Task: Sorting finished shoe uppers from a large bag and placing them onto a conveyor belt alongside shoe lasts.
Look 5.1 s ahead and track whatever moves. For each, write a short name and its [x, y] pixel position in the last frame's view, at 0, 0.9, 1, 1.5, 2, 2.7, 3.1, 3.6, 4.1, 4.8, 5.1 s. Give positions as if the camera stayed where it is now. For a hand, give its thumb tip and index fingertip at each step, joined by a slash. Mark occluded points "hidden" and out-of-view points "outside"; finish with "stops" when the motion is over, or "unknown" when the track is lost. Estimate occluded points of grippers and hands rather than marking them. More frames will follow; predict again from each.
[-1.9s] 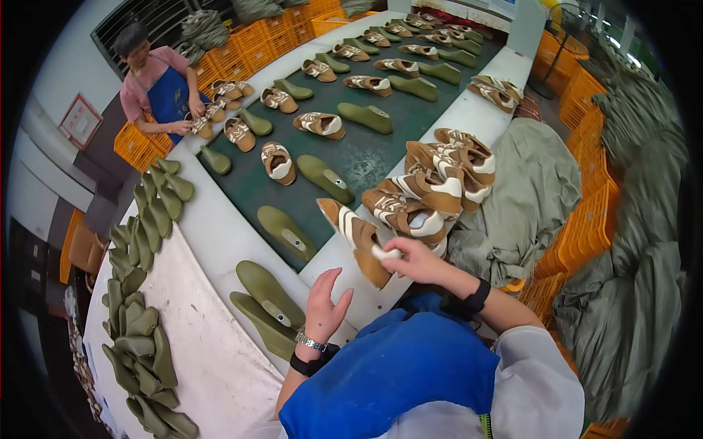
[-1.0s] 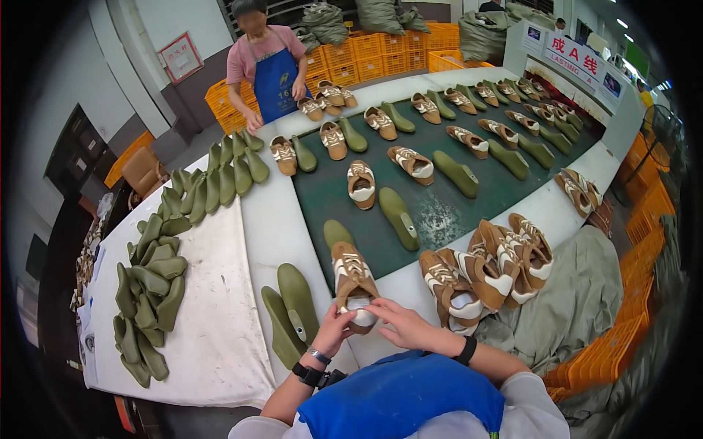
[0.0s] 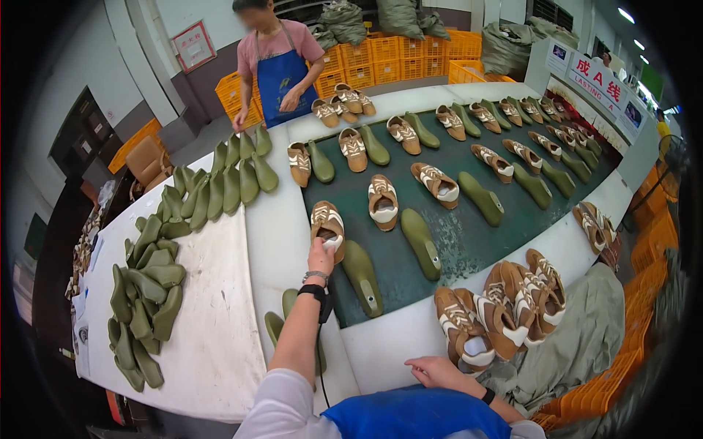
left hand: [332, 247]/[323, 241] [462, 429]/[487, 414] [448, 438]/[466, 425] [441, 420]/[449, 403] [458, 414]/[467, 398] [504, 391]/[492, 364] [504, 391]/[493, 365] [571, 369]/[569, 345] [569, 363]/[573, 336] [645, 272]/[642, 259] [671, 247]/[676, 239]
right hand: [414, 373]/[408, 365] [492, 406]/[497, 392] [494, 396]/[504, 380] [490, 385]/[494, 376] [497, 393]/[502, 383] [586, 339]/[597, 325] [596, 354]/[604, 337] [592, 353]/[592, 337] [600, 346]/[596, 335] [641, 277]/[639, 276] unknown

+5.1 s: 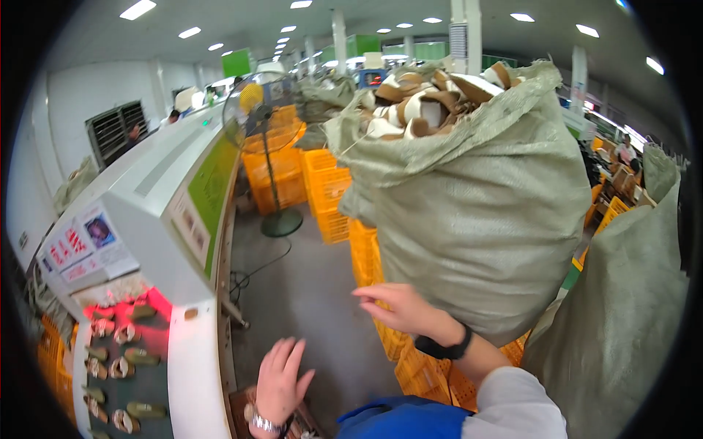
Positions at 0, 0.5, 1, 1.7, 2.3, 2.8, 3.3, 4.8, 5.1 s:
bunch of brown and white shoe uppers: hidden [426, 113] [426, 113] [426, 113] [465, 130] [460, 130] [464, 137] [469, 69] [468, 83]
left hand: [308, 377]/[298, 347] [358, 130]/[363, 122] [360, 139]/[369, 136] [406, 113]/[402, 130] [411, 124]/[412, 145] [409, 118]/[419, 138] [413, 108]/[427, 134] [452, 54]/[465, 57] [472, 103]/[488, 104]
right hand: [364, 309]/[356, 297] [450, 169]/[445, 144] [471, 174]/[482, 172] outside [542, 172]/[562, 184] [526, 159]/[562, 184] [517, 158]/[540, 179] [467, 51]/[480, 52] [447, 54]/[472, 47]

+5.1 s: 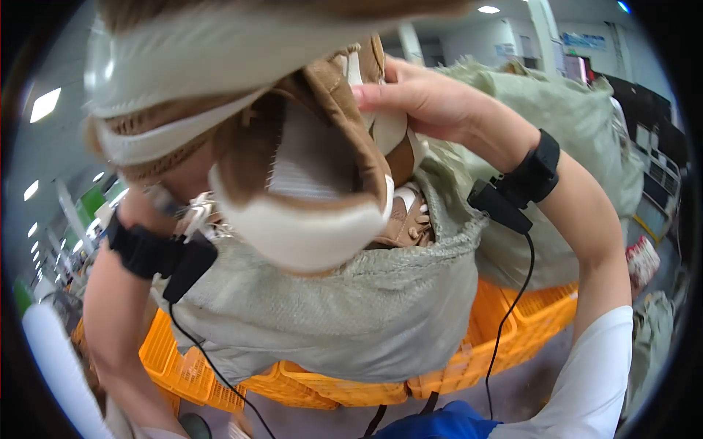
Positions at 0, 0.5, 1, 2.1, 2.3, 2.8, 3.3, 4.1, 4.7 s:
bunch of brown and white shoe uppers: [297, 143] [527, 205] [651, 322] hidden hidden hidden hidden hidden hidden
brown and white shoe upper: hidden hidden [620, 264] hidden [648, 356] [637, 337] [652, 339] hidden hidden
left hand: [309, 165]/[322, 153] [574, 264]/[578, 263] [622, 358]/[621, 362] unknown
right hand: [347, 97]/[327, 80] [625, 361]/[618, 314] unknown

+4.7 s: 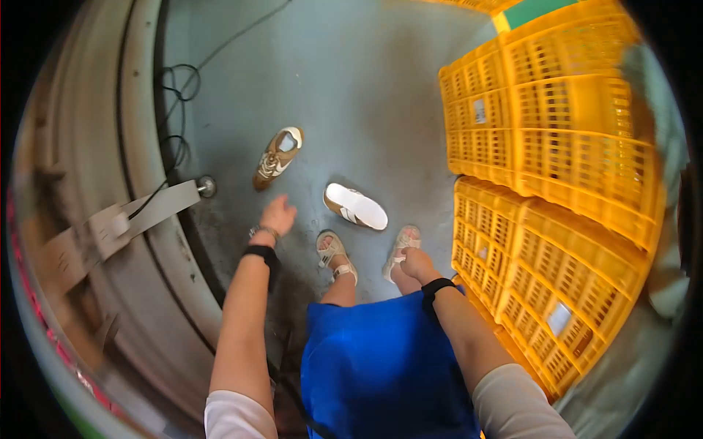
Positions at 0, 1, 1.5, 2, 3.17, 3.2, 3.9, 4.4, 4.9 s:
brown and white shoe upper: [356, 206] [585, 401] hidden hidden hidden hidden hidden hidden hidden
right hand: [404, 261]/[403, 254] outside/[554, 431] unknown

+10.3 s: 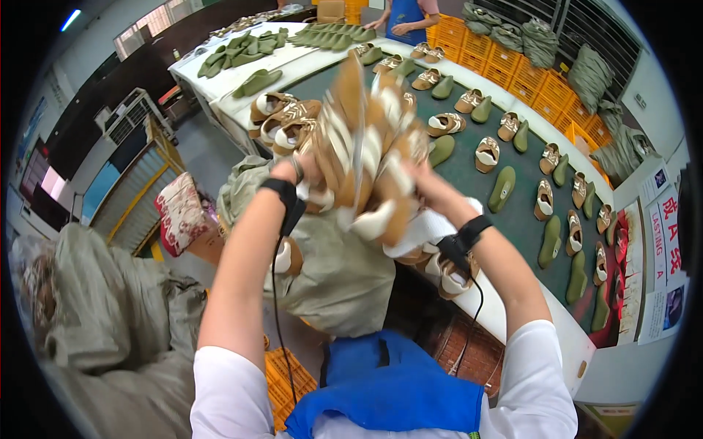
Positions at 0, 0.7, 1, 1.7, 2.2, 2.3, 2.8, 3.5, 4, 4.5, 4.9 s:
bunch of brown and white shoe uppers: [365, 154] [377, 187] stops
brown and white shoe upper: hidden hidden hidden [395, 434] [389, 403] [370, 383] [358, 366] [349, 355] [249, 177] [206, 128] [193, 115]
brown and white shoe upper: hidden hidden [335, 373] [335, 373] [335, 373] [335, 373] [328, 367] [329, 256] [338, 139] [284, 164] [287, 118]
left hand: [324, 185]/[325, 176] [270, 288]/[259, 274] [393, 424]/[389, 423] [402, 436]/[392, 435] [382, 401]/[361, 398] [356, 387]/[338, 390] [347, 374]/[340, 379] [322, 377]/[319, 363] [234, 188]/[251, 177] [194, 141]/[198, 126] [184, 126]/[186, 114]
right hand: [408, 168]/[410, 161] [440, 267]/[436, 254] [440, 355]/[433, 340] [445, 348]/[442, 331] [485, 340]/[473, 325] [484, 341]/[474, 326] [444, 358]/[443, 344] [343, 343]/[342, 299] [314, 189]/[347, 160] [286, 179]/[316, 170] [290, 124]/[318, 121]

